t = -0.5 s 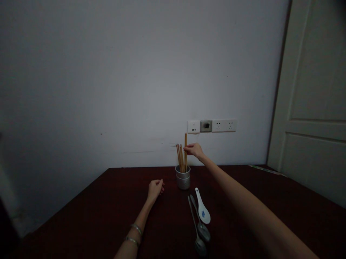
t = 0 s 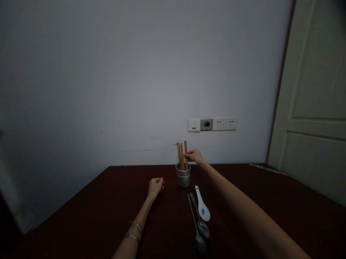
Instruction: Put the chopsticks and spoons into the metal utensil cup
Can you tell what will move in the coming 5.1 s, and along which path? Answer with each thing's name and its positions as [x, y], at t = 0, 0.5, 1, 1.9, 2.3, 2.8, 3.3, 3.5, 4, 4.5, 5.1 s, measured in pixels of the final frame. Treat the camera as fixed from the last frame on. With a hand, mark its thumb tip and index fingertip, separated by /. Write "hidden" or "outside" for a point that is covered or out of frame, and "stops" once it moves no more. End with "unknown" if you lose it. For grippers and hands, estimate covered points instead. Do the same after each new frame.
small round long-handled metal spoon: [195, 223] [195, 223] [195, 223] [195, 223] [195, 223] [195, 223] [195, 223] [195, 223] [195, 221] [195, 221] [195, 200]
left hand: [163, 178]/[164, 184] [163, 177]/[164, 184] [163, 178]/[164, 184] [164, 178]/[165, 184] [164, 180]/[165, 185] [167, 180]/[167, 185] [187, 211]/[191, 209] [190, 213]/[191, 213] [191, 214]/[194, 214] [191, 214]/[192, 215] [187, 195]/[191, 193]
right hand: [183, 156]/[185, 157] [183, 158]/[185, 159] [184, 159]/[185, 161] [207, 176]/[206, 175] [217, 190]/[214, 184] stops

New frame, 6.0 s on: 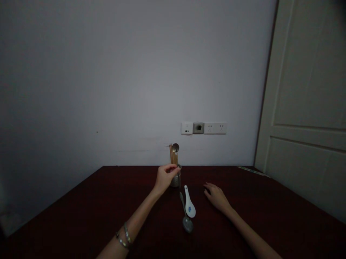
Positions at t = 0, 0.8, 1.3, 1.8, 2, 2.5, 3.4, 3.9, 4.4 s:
small round long-handled metal spoon: [178, 165] [180, 168] [181, 172] [181, 172] [181, 170] [171, 150] [170, 158] [171, 163] [171, 164]
left hand: [179, 168]/[179, 168] [180, 171]/[180, 171] [182, 175]/[181, 175] [181, 168]/[181, 168] [182, 166]/[182, 167] [171, 147]/[172, 148] [170, 154]/[169, 155] [170, 159]/[169, 160] [170, 162]/[170, 163]
right hand: [206, 190]/[203, 185] [182, 160]/[181, 160] [180, 162]/[180, 163] [181, 163]/[180, 163] [182, 162]/[180, 162] [197, 166]/[196, 166] [205, 176]/[204, 178] stops

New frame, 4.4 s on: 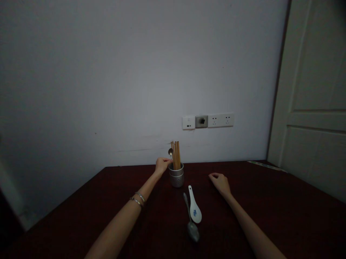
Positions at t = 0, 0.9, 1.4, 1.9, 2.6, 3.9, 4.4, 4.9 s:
left hand: [172, 161]/[172, 162] [172, 162]/[172, 162] [172, 163]/[172, 163] [173, 162]/[173, 162] [174, 162]/[173, 161] [180, 176]/[176, 167] stops
right hand: [211, 175]/[209, 177] [210, 175]/[209, 177] [210, 176]/[209, 177] [210, 176]/[208, 177] [210, 176]/[209, 177] [210, 176]/[209, 177] [210, 176]/[209, 176] [190, 177]/[187, 176]

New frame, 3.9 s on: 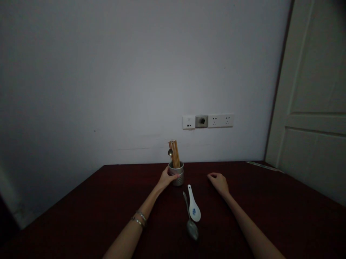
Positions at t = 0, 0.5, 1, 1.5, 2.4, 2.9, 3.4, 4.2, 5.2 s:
large oval metal spoon: [189, 217] [189, 217] [189, 217] [189, 217] [189, 217] [188, 217] [182, 217] [180, 187] [193, 168]
right hand: [209, 176]/[208, 177] [209, 175]/[207, 176] [190, 176]/[187, 175] [192, 206]/[185, 207] [195, 217]/[188, 219] [192, 216]/[187, 219] [185, 216]/[182, 218] [177, 189]/[176, 187] [193, 165]/[193, 164]

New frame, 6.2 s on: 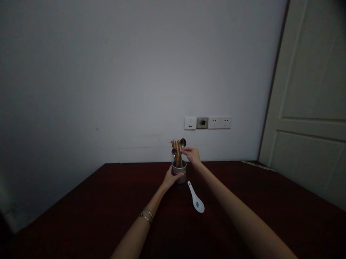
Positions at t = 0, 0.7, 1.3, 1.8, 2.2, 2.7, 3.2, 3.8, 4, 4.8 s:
large oval metal spoon: [181, 153] [178, 162] stops
right hand: [180, 151]/[181, 151] [178, 161]/[179, 161] [180, 162]/[181, 162] [179, 164]/[180, 164] [179, 164]/[182, 163] [179, 164]/[183, 161] [178, 165]/[182, 162] [193, 172]/[194, 173] [199, 188]/[202, 191] [203, 201]/[206, 205]

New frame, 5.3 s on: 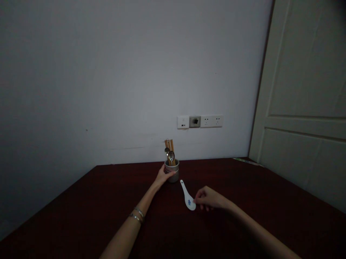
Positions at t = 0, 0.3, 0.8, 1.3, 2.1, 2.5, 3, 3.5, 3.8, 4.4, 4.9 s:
white ceramic soup spoon with blue pattern: [188, 198] [188, 198] [188, 198] [188, 198] [186, 199] [186, 199] [187, 176] [183, 150] [182, 144] [179, 143] [174, 154]
right hand: [193, 200]/[196, 205] [192, 200]/[196, 204] [193, 200]/[196, 204] [193, 201]/[196, 204] [194, 205]/[197, 208] [196, 197]/[196, 200] [196, 171]/[193, 171] [184, 141]/[183, 142] [180, 135]/[180, 135] [177, 135]/[177, 134] [172, 147]/[172, 146]

